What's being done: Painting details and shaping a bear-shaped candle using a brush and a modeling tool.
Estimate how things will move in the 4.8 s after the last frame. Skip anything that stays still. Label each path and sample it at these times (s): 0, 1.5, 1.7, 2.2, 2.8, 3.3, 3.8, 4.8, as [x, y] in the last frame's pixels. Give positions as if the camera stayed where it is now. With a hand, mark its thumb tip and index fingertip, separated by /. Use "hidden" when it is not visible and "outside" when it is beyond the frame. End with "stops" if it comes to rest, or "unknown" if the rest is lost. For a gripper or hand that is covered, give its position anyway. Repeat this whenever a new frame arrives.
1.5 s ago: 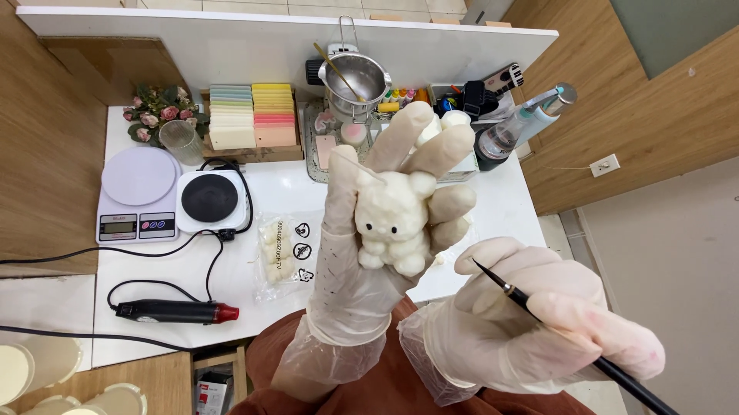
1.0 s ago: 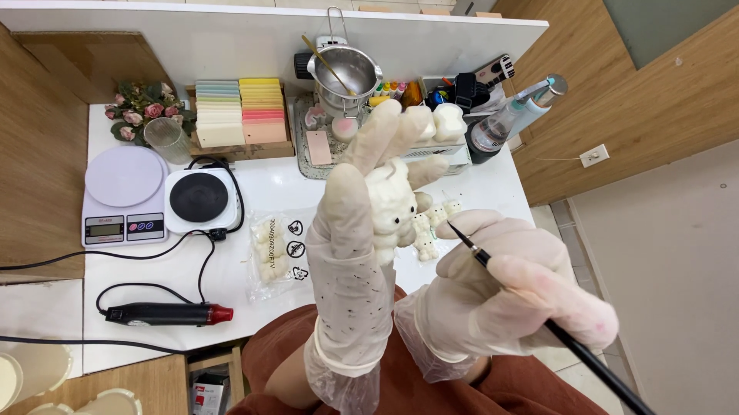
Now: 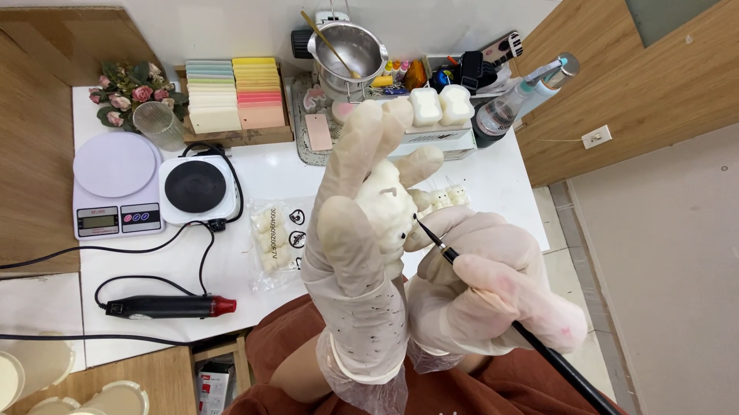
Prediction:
large white bear-shaped candle: [388, 212] [388, 204] [391, 206] [357, 190] [366, 183] [369, 187] [377, 200] [368, 205]
thin black paintbrush: [520, 327] [561, 227] [562, 231] hidden hidden hidden [622, 271] [504, 312]
left hand: [337, 210]/[360, 117] [323, 147]/[411, 103] [323, 151]/[413, 114] [298, 141]/[367, 109] [310, 129]/[376, 94] [315, 140]/[377, 106] [322, 151]/[394, 117] [341, 222]/[322, 148]
right hand: [500, 300]/[480, 272] [539, 214]/[505, 210] [540, 218]/[506, 214] outside [683, 264]/[653, 254] [735, 231]/[693, 226] [598, 235]/[564, 222] [452, 254]/[423, 248]

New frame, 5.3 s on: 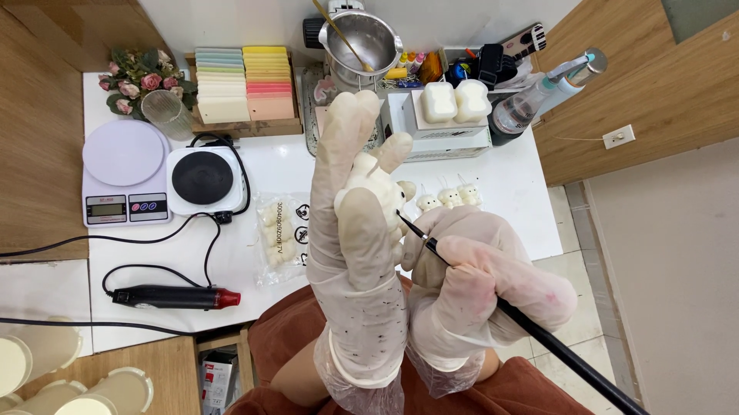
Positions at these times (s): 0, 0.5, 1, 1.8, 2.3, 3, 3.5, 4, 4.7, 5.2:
thin black paintbrush: [523, 318] [522, 316] [524, 315] [517, 314] [518, 313] [523, 305] [524, 308] [524, 305] [525, 305] [579, 266]
left hand: [357, 215]/[340, 139] [350, 213]/[342, 131] [343, 209]/[346, 132] [339, 211]/[340, 130] [339, 211]/[336, 132] [344, 213]/[340, 131] [342, 209]/[343, 126] [339, 213]/[340, 129] [343, 211]/[339, 128] [332, 158]/[387, 83]
right hand: [463, 238]/[444, 243] [469, 251]/[450, 245] [463, 247]/[452, 237] [460, 249]/[444, 240] [466, 252]/[453, 252] [476, 248]/[442, 247] [469, 251]/[484, 249] [474, 240]/[455, 246] [468, 243]/[448, 249] [552, 252]/[532, 230]

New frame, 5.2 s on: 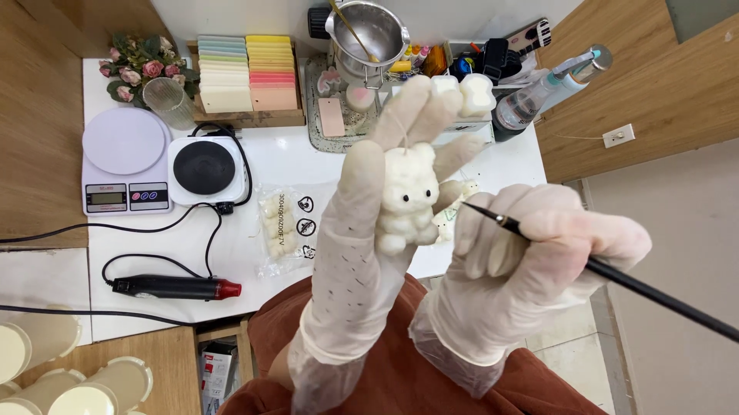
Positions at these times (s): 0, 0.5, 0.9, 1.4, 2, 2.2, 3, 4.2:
large white bear-shaped candle: [408, 198] [415, 208] [427, 205] [422, 202] [423, 203] [423, 203] [426, 205] [431, 206]
thin black paintbrush: [603, 270] [578, 237] [590, 212] [582, 209] [580, 208] [580, 210] [584, 211] [590, 211]
left hand: [347, 150]/[401, 73] [359, 120]/[457, 104] [386, 121]/[464, 111] [376, 131]/[461, 110] [375, 132]/[463, 111] [379, 123]/[465, 111] [387, 120]/[468, 115] [391, 123]/[469, 117]
right hand: [576, 255]/[552, 231] [553, 199]/[551, 211] [551, 172]/[535, 200] [534, 166]/[529, 195] [541, 170]/[533, 196] [544, 170]/[534, 197] [539, 170]/[533, 199] [546, 169]/[542, 197]

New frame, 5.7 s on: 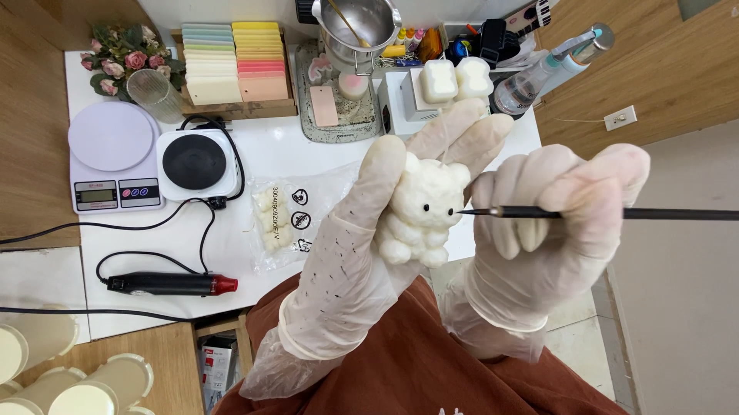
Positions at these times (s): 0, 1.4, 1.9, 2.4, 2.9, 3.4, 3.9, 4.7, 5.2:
large white bear-shaped candle: [421, 210] [384, 192] [383, 194] [384, 199] stops
thin black paintbrush: [618, 213] [550, 297] [547, 298] [546, 301] [549, 305] [546, 301] [551, 308] stops
left hand: [380, 124]/[472, 110] [323, 184]/[336, 89] [331, 179]/[339, 86] [328, 193]/[340, 95] [346, 185]/[376, 122] [338, 197]/[343, 91] [340, 195]/[349, 93] [353, 176]/[370, 114] [342, 190]/[359, 119]
right hand: [584, 173]/[574, 186] [518, 229]/[464, 252] [484, 231]/[461, 248] [492, 215]/[476, 239] [491, 237]/[458, 249] [493, 238]/[483, 247] [497, 239]/[461, 253] [508, 240]/[470, 248] [501, 238]/[459, 251]

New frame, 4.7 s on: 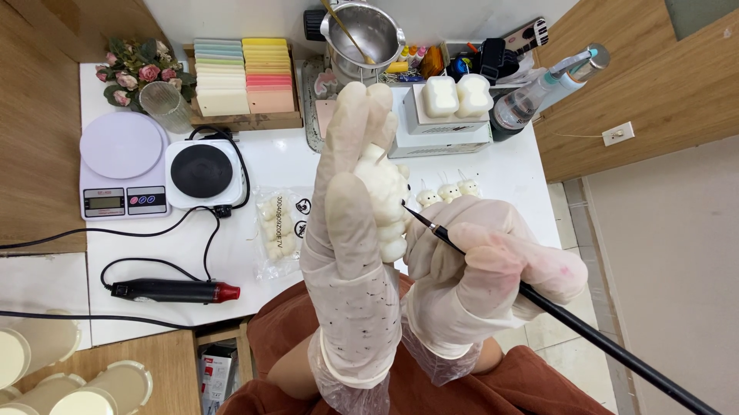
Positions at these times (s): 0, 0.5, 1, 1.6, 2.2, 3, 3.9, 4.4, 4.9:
large white bear-shaped candle: [386, 202] [387, 202] [387, 201] [386, 200] [389, 200] [403, 205] [393, 207] stops
thin black paintbrush: [538, 300] [539, 299] [541, 295] [543, 293] [542, 296] [534, 320] [529, 318] [533, 312] [530, 311]
left hand: [354, 177]/[371, 123] [344, 191]/[360, 127] [340, 177]/[342, 116] [347, 155]/[367, 117] [344, 190]/[359, 109] [336, 150]/[401, 91] [356, 204]/[351, 113] [352, 198]/[359, 117] [354, 200]/[359, 106]
right hand: [496, 234]/[464, 246] [491, 233]/[454, 250] [494, 227]/[453, 250] [493, 223]/[461, 246] [507, 216]/[463, 246] [501, 287]/[484, 272] [470, 255]/[465, 287] [490, 250]/[447, 270] [481, 242]/[451, 271]

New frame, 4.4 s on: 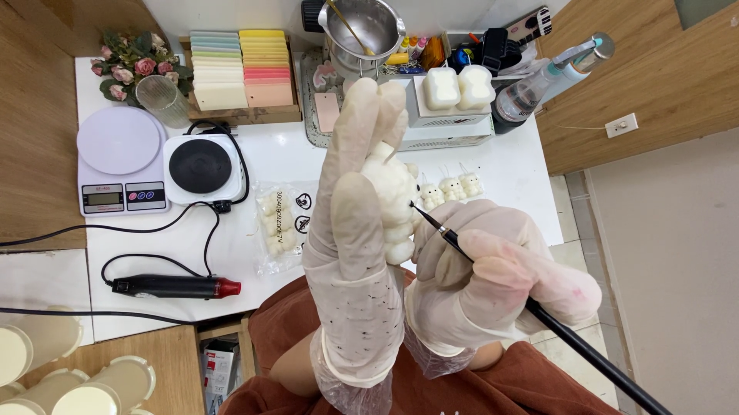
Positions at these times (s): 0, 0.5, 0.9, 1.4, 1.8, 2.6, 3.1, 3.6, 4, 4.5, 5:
thin black paintbrush: [540, 314] [536, 312] [582, 316] [561, 304] [559, 295] [555, 289] [559, 283] [561, 273] [564, 275] [572, 277] [584, 269]
left hand: [349, 198]/[357, 111] [351, 201]/[356, 99] [310, 163]/[379, 89] [315, 180]/[408, 105] [323, 179]/[407, 103] [311, 159]/[407, 96] [319, 168]/[393, 129] [328, 167]/[399, 151] [328, 161]/[402, 132] [325, 159]/[400, 141] [319, 158]/[405, 106]
right hand: [495, 250]/[449, 269] [485, 241]/[454, 270] [551, 270]/[531, 261] [510, 254]/[463, 269] [508, 244]/[460, 261] [507, 238]/[490, 245] [504, 230]/[491, 235] [488, 212]/[483, 238] [496, 211]/[487, 238] [489, 205]/[486, 236] [517, 208]/[500, 224]

